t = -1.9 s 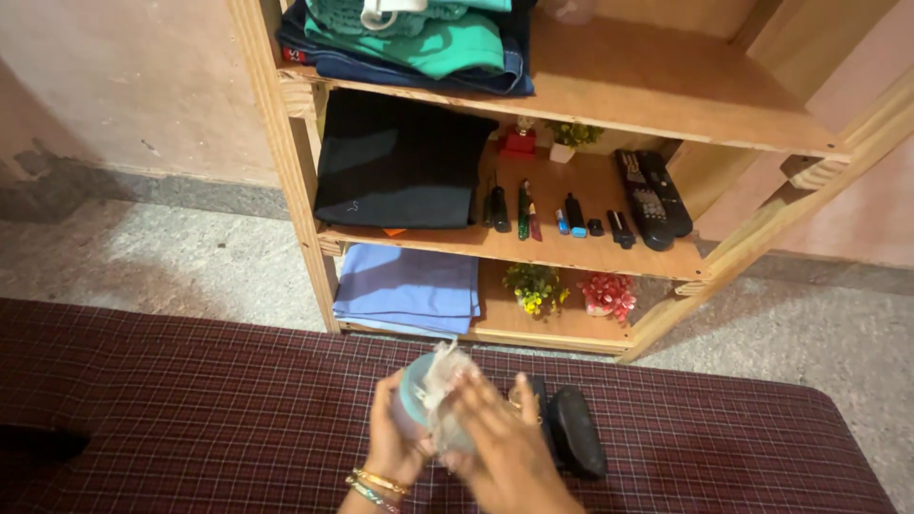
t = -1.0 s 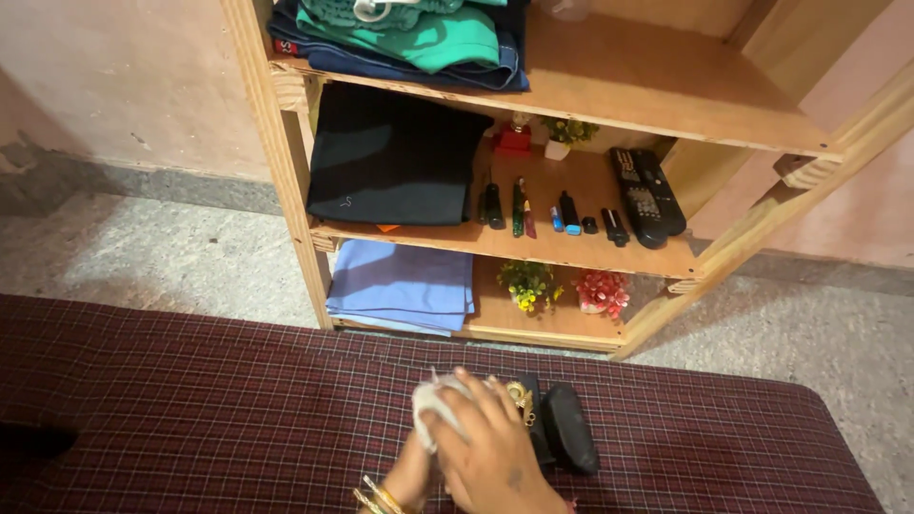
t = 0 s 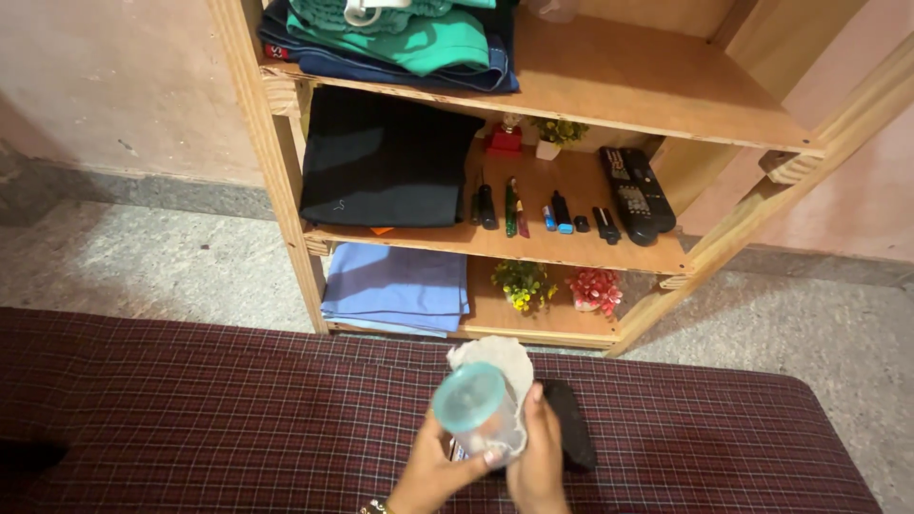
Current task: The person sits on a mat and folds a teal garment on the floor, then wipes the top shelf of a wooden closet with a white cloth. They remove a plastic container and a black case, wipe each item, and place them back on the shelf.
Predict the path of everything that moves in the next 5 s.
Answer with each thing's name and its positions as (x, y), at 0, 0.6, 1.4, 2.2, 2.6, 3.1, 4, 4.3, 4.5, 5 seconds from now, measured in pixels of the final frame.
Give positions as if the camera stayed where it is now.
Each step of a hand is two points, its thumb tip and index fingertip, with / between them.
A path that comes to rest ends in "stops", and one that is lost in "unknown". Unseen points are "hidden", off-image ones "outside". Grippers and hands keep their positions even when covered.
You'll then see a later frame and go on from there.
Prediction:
clear plastic container with teal lid: (477, 408) (495, 401) (479, 406) (460, 383) (571, 358) (676, 56) outside outside outside outside
white cloth: (501, 371) (533, 384) (518, 421) (516, 445) (596, 422) (670, 116) (643, 65) (640, 54) (638, 56) (639, 69)
left hand: (487, 447)/(465, 385) (470, 433)/(447, 365) (474, 434)/(439, 358) (469, 406)/(423, 344) (571, 425)/(514, 308) (557, 170)/(568, 87) (563, 124)/(573, 96) stops
right hand: (533, 397)/(500, 377) (527, 427)/(519, 382) (524, 437)/(511, 384) (496, 444)/(521, 386) (555, 405)/(596, 318) (647, 89)/(711, 19) (614, 14)/outside outside outside (600, 45)/(626, 34)

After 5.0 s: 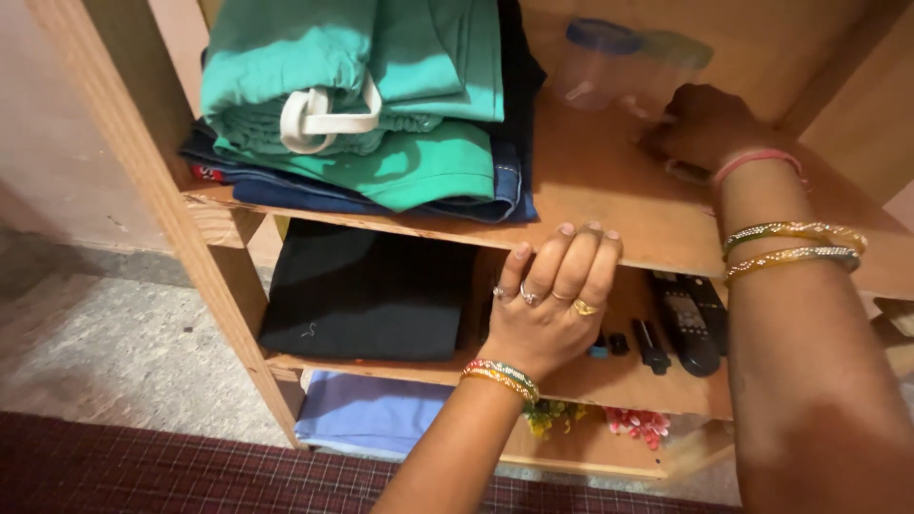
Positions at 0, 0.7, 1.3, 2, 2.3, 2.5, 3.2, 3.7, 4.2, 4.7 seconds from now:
white cloth: (685, 170) (711, 256) outside outside outside outside outside outside outside outside
left hand: (590, 262)/(611, 231) (570, 326)/(599, 234) outside/(555, 467) outside outside/(537, 510) (450, 509)/outside outside outside outside outside
right hand: (639, 143)/(669, 130) (729, 260)/(733, 236) outside outside outside outside outside outside outside/(491, 508) outside

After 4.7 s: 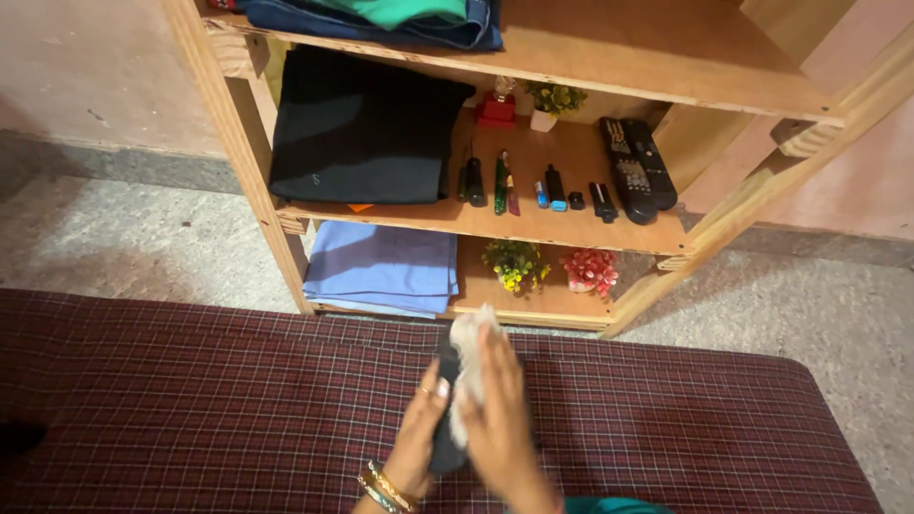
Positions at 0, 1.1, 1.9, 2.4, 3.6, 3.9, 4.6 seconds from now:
white cloth: (470, 357) (432, 384) (432, 415) (442, 359) (466, 363) (460, 409) (482, 350)
black glasses case: (448, 403) (450, 352) (446, 379) (418, 428) (457, 435) (432, 411) (453, 431)
left hand: (438, 386)/(448, 355) (414, 382)/(450, 376) (404, 385)/(431, 370) (403, 386)/(425, 360) (452, 406)/(448, 370) (401, 383)/(419, 368) (431, 397)/(454, 382)
right hand: (466, 393)/(485, 338) (415, 447)/(417, 391) (410, 471)/(412, 420) (427, 430)/(426, 381) (480, 356)/(472, 355) (469, 406)/(459, 377) (472, 379)/(485, 332)

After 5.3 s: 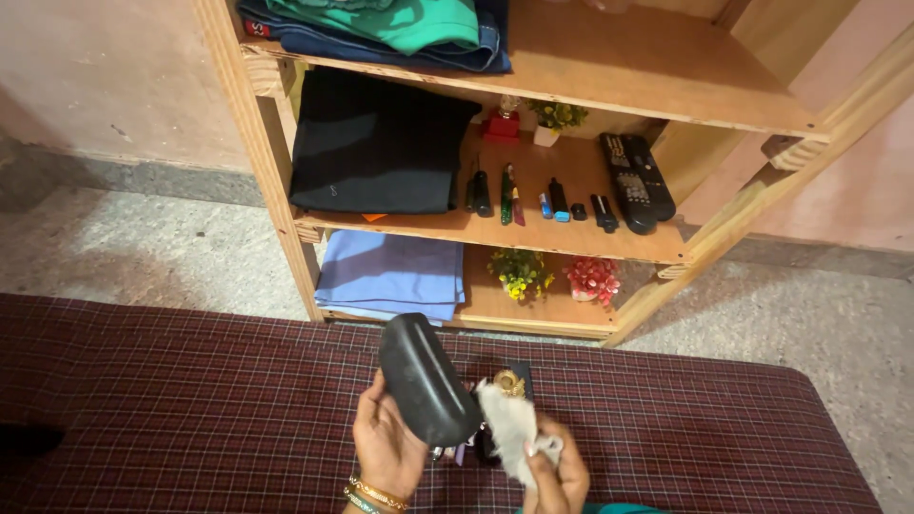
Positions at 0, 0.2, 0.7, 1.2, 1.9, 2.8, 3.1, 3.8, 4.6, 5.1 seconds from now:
white cloth: (513, 428) (481, 397) (515, 437) (540, 463) (786, 264) (760, 118) (759, 104) (739, 90) (713, 73) (598, 204)
black glasses case: (427, 380) (451, 388) (451, 398) (496, 384) (752, 164) (736, 24) (734, 15) (733, 12) (736, 26) (736, 26)
left hand: (377, 376)/(410, 352) (421, 384)/(425, 356) (431, 385)/(420, 357) (496, 394)/(458, 331) (603, 175)/(591, 108) (553, 127)/(578, 83) (560, 116)/(581, 85) (557, 118)/(581, 86) (551, 159)/(575, 85) (542, 180)/(573, 83)
right hand: (520, 456)/(522, 423) (468, 459)/(490, 402) (485, 455)/(508, 421) (515, 451)/(543, 386) (744, 238)/(821, 178) (748, 57)/(767, 11) (747, 46)/(775, 2) (736, 55)/(745, 4) (700, 75)/(703, 77) (624, 219)/(621, 196)

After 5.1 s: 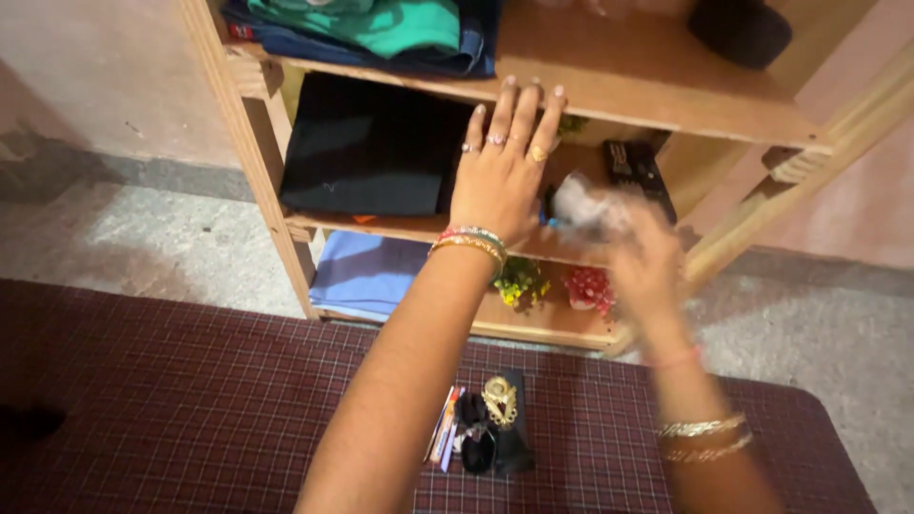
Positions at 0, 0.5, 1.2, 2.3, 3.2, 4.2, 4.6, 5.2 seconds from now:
white cloth: (588, 208) (533, 407) (517, 425) (527, 404) (475, 421) (456, 339) (419, 406) (440, 394)
gold trophy with black base: (503, 411) (503, 411) (503, 411) (415, 386) (371, 398) stops
slim black remote: (517, 398) (517, 398) (517, 398) (514, 399) (456, 392) (447, 448) (430, 367) (454, 363)
left hand: (529, 183)/(559, 83) (538, 206)/(557, 91) (476, 396)/(472, 348) (417, 400)/(418, 383) (438, 416)/(425, 375) (405, 401)/(457, 374) (368, 390)/(426, 364) (386, 395)/(448, 379)
right hand: (615, 225)/(612, 202) (537, 424)/(535, 408) (510, 444)/(511, 414) (523, 420)/(530, 400) (459, 439)/(483, 396) (429, 389)/(448, 340) (399, 456)/(410, 400) (426, 450)/(433, 389)

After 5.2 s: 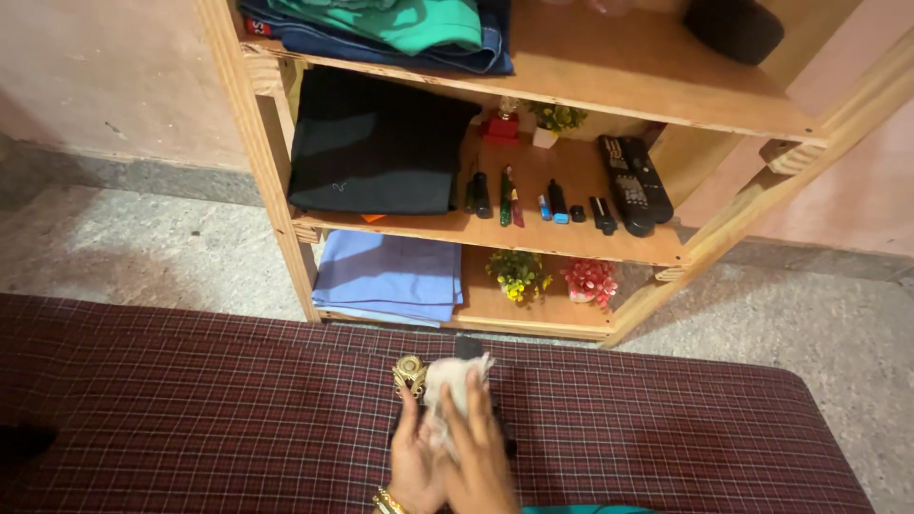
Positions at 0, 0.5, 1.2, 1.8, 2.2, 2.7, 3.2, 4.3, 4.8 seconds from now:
white cloth: (454, 388) (429, 428) (431, 437) (445, 428) (442, 360) (477, 331) (447, 368) (433, 388) (478, 441)
slim black remote: (468, 357) (437, 377) (436, 380) (448, 380) (458, 409) (471, 449) hidden (422, 354) (417, 443)
left hand: (402, 391)/(461, 373) (377, 384)/(433, 357) (414, 389)/(430, 365) (434, 406)/(451, 378) (405, 408)/(451, 381) (427, 417)/(470, 392) (413, 407)/(449, 381) (393, 388)/(440, 359) (385, 380)/(418, 351)
right hand: (442, 444)/(447, 384) (412, 483)/(415, 419) (440, 469)/(435, 418) (438, 453)/(439, 409) (442, 421)/(441, 369) (465, 381)/(472, 334) (443, 425)/(442, 381) (417, 448)/(417, 406) (486, 477)/(461, 440)

